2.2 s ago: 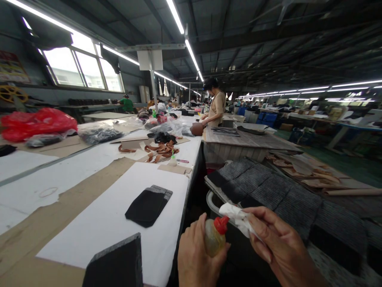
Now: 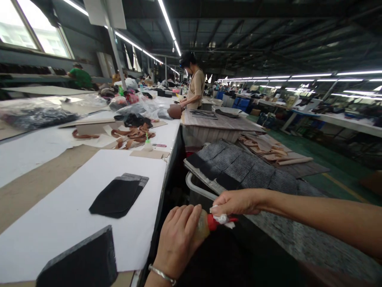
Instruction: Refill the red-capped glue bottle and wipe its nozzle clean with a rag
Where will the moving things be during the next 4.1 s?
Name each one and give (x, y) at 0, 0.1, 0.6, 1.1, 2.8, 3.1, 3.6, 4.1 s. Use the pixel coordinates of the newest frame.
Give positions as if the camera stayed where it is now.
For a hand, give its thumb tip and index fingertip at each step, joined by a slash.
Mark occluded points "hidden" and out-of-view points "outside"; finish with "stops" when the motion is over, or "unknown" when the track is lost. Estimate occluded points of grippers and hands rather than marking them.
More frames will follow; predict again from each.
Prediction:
red-capped glue bottle: (202, 225) (202, 224) (198, 221) (199, 219) hidden (233, 236) (214, 231) (221, 238)
small white rag: (223, 219) (224, 219) (220, 214) (221, 213) (287, 235) (312, 235) (267, 214) (237, 199)
right hand: (209, 214)/(223, 220) (210, 214)/(223, 220) (211, 205)/(217, 216) (217, 208)/(218, 217) (280, 222)/(285, 251) (306, 215)/(316, 244) (269, 205)/(253, 207) (237, 197)/(231, 198)

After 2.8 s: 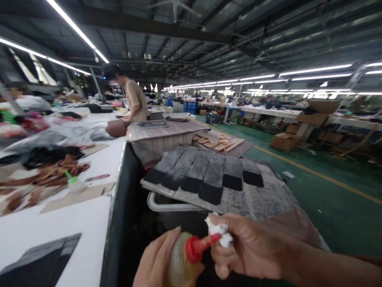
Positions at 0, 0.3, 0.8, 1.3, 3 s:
red-capped glue bottle: hidden (187, 255) (170, 262) (178, 266) hidden
small white rag: (219, 230) (232, 221) (210, 211) (184, 211) (229, 225)
right hand: (210, 222)/(222, 246) (224, 205)/(237, 226) (207, 204)/(201, 210) (182, 210)/(180, 211) (224, 229)/(223, 223)

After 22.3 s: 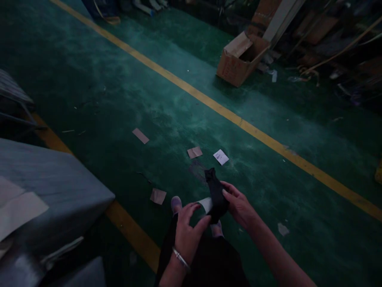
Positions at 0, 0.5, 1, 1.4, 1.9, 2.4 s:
black fabric scrap: (216, 197) (289, 259) hidden hidden hidden hidden
pale paper scrap: (205, 205) outside hidden hidden hidden hidden
left hand: (206, 216)/(200, 208) outside/(206, 283) unknown
right hand: (223, 190)/(220, 183) (302, 238)/(284, 209) unknown

